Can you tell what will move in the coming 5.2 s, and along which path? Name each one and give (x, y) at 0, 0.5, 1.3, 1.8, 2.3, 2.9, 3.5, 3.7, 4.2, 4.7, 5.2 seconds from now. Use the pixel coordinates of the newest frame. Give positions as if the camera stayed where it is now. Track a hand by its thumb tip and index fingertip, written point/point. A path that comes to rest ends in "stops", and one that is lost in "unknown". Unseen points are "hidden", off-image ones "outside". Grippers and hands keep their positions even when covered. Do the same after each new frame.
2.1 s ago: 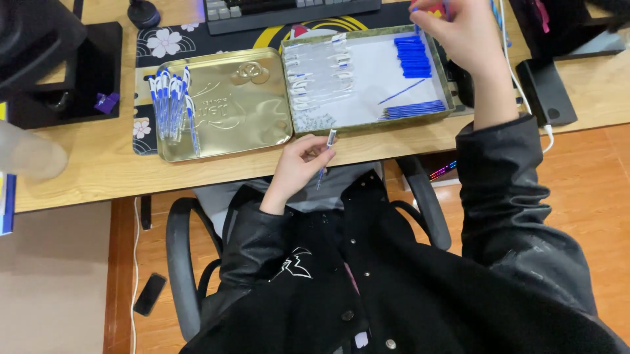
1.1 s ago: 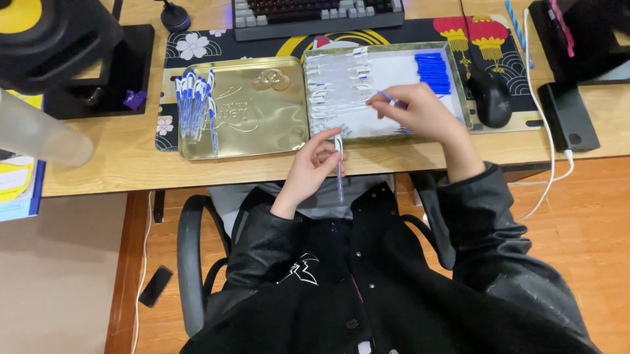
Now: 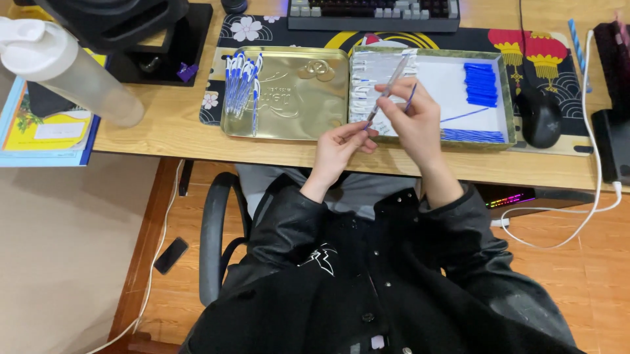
blue ink refill: (411, 96) (405, 29) (411, 49) (394, 99) (413, 98) (470, 120) (472, 122) (470, 109) (446, 122) (399, 161) (406, 161)
clear pen barrel with white clip: (388, 88) (384, 30) (380, 54) (380, 54) (380, 54) (380, 54) (380, 54) (380, 54) hidden hidden hidden
blue ink refill: hidden (359, 97) (363, 97) (355, 101) (419, 98) (465, 126) (468, 131) stops
clear pen barrel with white clip: (256, 106) (256, 106) (256, 106) (256, 106) (256, 106) (256, 106) (257, 91) (257, 86) (342, 128) (363, 145) (366, 147)
blue pen plunger: hidden hidden hidden hidden hidden hidden hidden hidden (355, 109) (356, 121) (357, 125)
left hand: (366, 134)/(369, 122) (359, 127)/(364, 120) (360, 129)/(363, 122) (358, 128)/(362, 119) (364, 132)/(372, 125) (362, 132)/(371, 126) (274, 101)/(270, 93) (260, 101)/(258, 97) (345, 133)/(342, 114) (362, 142)/(360, 131) (366, 146)/(361, 133)
right hand: (382, 97)/(380, 86) (393, 45)/(401, 41) (386, 64)/(389, 76) (383, 111)/(379, 110) (423, 101)/(420, 98) (473, 124)/(473, 122) (463, 127)/(464, 125) (464, 115)/(464, 115) (433, 113)/(415, 116) (380, 148)/(373, 140) (387, 148)/(380, 143)

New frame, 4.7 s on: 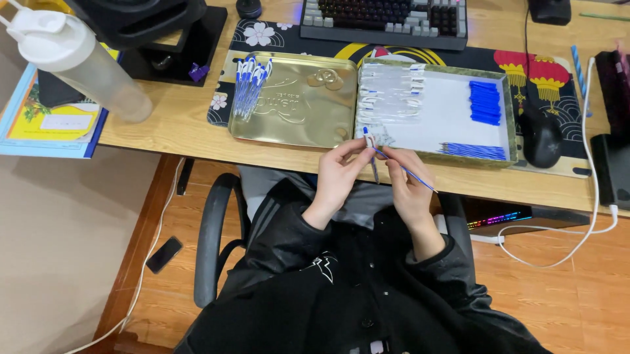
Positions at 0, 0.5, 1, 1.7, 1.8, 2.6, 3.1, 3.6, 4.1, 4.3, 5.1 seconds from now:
blue ink refill: (407, 171) (414, 172) (410, 164) (412, 160) (415, 163) (497, 73) (505, 79) (417, 170) (435, 148) (420, 139) (433, 70)
clear pen barrel with white clip: (371, 153) (374, 156) (376, 162) (381, 160) (379, 159) (371, 153) (370, 162) (388, 152) (399, 135) (385, 127) (421, 50)
blue pen plunger: (365, 130) (366, 134) (376, 145) (391, 150) (392, 150) (492, 75) (492, 86) (492, 86) (492, 86) (492, 86) hidden
left hand: (370, 150)/(369, 140) (373, 155)/(369, 142) (382, 164)/(376, 149) (385, 168)/(378, 154) (382, 166)/(376, 153) (371, 147)/(373, 151) (374, 151)/(379, 155) (367, 149)/(363, 141) (371, 153)/(372, 160) (370, 153)/(374, 158) (359, 148)/(372, 146)
right hand: (388, 158)/(382, 149) (395, 157)/(389, 152) (391, 156)/(382, 156) (394, 156)/(385, 148) (389, 154)/(385, 147) (484, 76)/(487, 70) (493, 85)/(493, 82) (393, 173)/(387, 156) (401, 140)/(397, 133) (386, 130)/(383, 128) (428, 55)/(419, 45)

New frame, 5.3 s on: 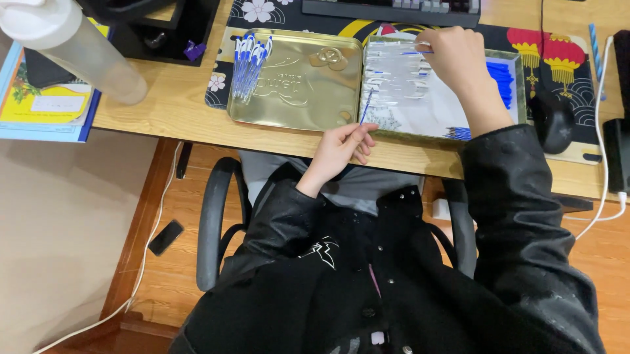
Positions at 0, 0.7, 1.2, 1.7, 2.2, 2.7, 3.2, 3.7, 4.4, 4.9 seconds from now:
blue ink refill: (415, 52) (400, 86) (412, 106) (404, 107) (481, 77) (488, 115) (488, 111) (489, 106) (512, 102) (485, 151)
blue ink refill: (366, 108) (369, 109) (371, 105) (370, 105) (460, 68) (482, 132) stops
clear pen barrel with white clip: hidden hidden hidden hidden hidden (268, 66) (268, 66) (268, 66) (268, 66) (279, 58)
left hand: (366, 130)/(378, 129) (368, 125)/(380, 127) (369, 129)/(381, 130) (369, 128)/(381, 128) (369, 134)/(381, 131) (373, 133)/(385, 132) (335, 99)/(344, 98) (459, 308)/(490, 311) (443, 267)/(472, 254) (271, 90)/(266, 88)
right hand: (423, 45)/(422, 40) (377, 91)/(373, 96) (411, 123)/(411, 121) (386, 107)/(379, 103) (462, 78)/(459, 67) (485, 131)/(483, 132) (474, 124)/(481, 123) (473, 117)/(480, 121) (498, 103)/(497, 127) (477, 152)/(459, 154)

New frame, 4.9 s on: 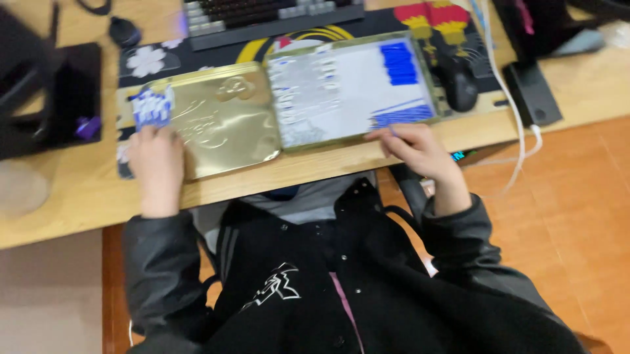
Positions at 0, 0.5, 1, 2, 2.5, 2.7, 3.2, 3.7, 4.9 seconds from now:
blue ink refill: (392, 131) (381, 137) (360, 147) (322, 177) (321, 179) (317, 179) (327, 160) (340, 153) hidden
clear pen barrel with white clip: (167, 106) (184, 114) (321, 174) (279, 171) (281, 170) (278, 167) (291, 173) (300, 174) (289, 159)
blue pen plunger: hidden (197, 91) (338, 161) (266, 153) (266, 152) (267, 154) (289, 161) (302, 164) hidden
left hand: (174, 140)/(169, 139) (172, 135)/(171, 133) (311, 186)/(313, 169) (285, 165)/(280, 150) (281, 164)/(275, 149) (281, 165)/(274, 154) (301, 173)/(290, 159) (310, 177)/(301, 165) (290, 162)/(290, 155)
right hand: (385, 135)/(372, 141) (374, 139)/(370, 156) (331, 156)/(328, 161) (297, 169)/(288, 167) (296, 170)/(286, 168) (292, 171)/(284, 169) (312, 159)/(304, 165) (329, 152)/(310, 159) (378, 60)/(376, 57)

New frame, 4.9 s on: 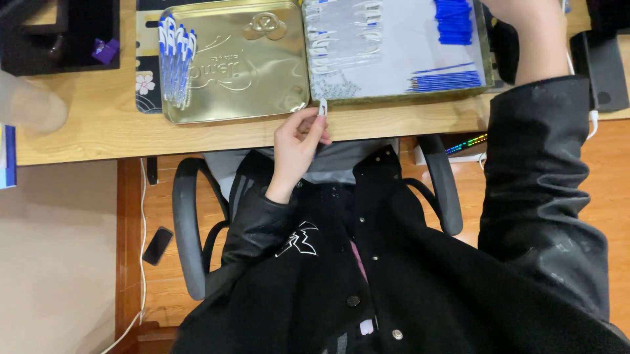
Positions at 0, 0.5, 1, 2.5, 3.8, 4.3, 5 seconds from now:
blue ink refill: hidden hidden (383, 100) (371, 48) (393, 29) (339, 0) (407, 14)
clear pen barrel with white clip: (322, 116) (318, 127) (345, 96) hidden hidden hidden hidden
blue ink refill: hidden hidden hidden (288, 69) (444, 74) stops
left hand: (322, 119)/(322, 112) (321, 116)/(312, 85) (321, 100)/(321, 90) (286, 98)/(287, 91) (296, 99)/(301, 91) (299, 99)/(303, 89) (188, 80)/(187, 77)
right hand: (439, 17)/(436, 14) (454, 4)/outside (340, 105)/(337, 92) (361, 70)/(375, 77) (391, 45)/(390, 24) (346, 12)/(344, 6) (403, 22)/(391, 34)

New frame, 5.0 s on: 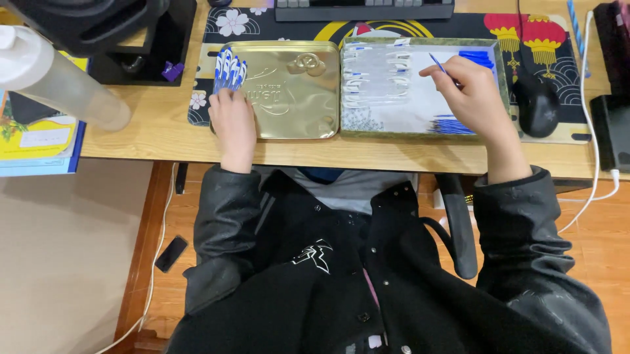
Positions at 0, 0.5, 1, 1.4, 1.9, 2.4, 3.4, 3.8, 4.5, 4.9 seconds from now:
blue ink refill: (438, 64) (419, 96) (407, 138) (414, 147) (388, 160) (401, 150) (525, 97) (497, 49) (495, 49) (402, 154)
clear pen barrel with white clip: (239, 81) (275, 87) (370, 163) (356, 139) (352, 145) (360, 159) (358, 145) (352, 138) (360, 149) (361, 136)
blue pen plunger: hidden (290, 66) (384, 153) (357, 123) (332, 127) (354, 139) (451, 105) (481, 56) stops
left hand: (240, 101)/(239, 98) (270, 112)/(272, 92) (370, 162)/(378, 150) (353, 145)/(355, 133) (349, 141)/(348, 129) (363, 155)/(359, 141) (356, 150)/(364, 143) (347, 139)/(356, 137) (350, 141)/(349, 138) (354, 131)/(341, 108)
right hand: (434, 70)/(422, 79) (413, 102)/(403, 116) (390, 143)/(378, 141) (400, 140)/(385, 141) (370, 150)/(361, 144) (395, 140)/(374, 148) (466, 90)/(463, 94) (476, 62)/(475, 59) (471, 61)/(468, 59) (376, 163)/(369, 145)

